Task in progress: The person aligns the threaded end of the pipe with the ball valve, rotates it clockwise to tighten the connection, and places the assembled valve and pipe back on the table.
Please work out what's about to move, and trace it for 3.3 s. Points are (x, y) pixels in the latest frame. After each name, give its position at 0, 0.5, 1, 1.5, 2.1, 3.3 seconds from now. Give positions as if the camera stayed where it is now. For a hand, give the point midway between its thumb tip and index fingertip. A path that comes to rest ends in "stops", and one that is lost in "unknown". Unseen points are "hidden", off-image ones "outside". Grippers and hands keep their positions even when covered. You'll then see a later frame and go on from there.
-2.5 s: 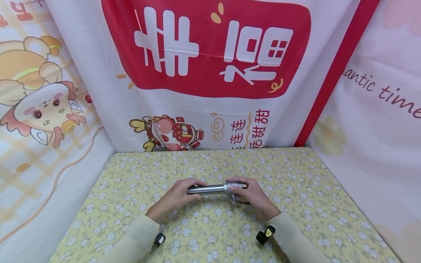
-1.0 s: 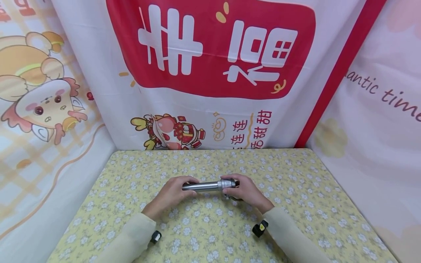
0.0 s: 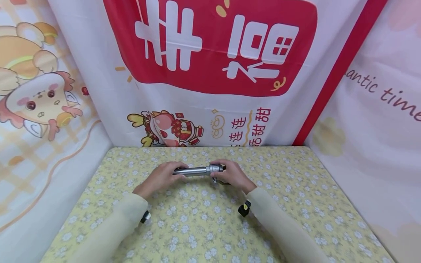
silver steel pipe: (190, 172) (185, 166) (178, 163) (173, 160) stops
metal ball valve: (216, 170) (209, 163) (200, 161) (195, 158) stops
left hand: (184, 173) (179, 167) (171, 164) (166, 161) stops
right hand: (207, 168) (201, 162) (192, 159) (188, 156) stops

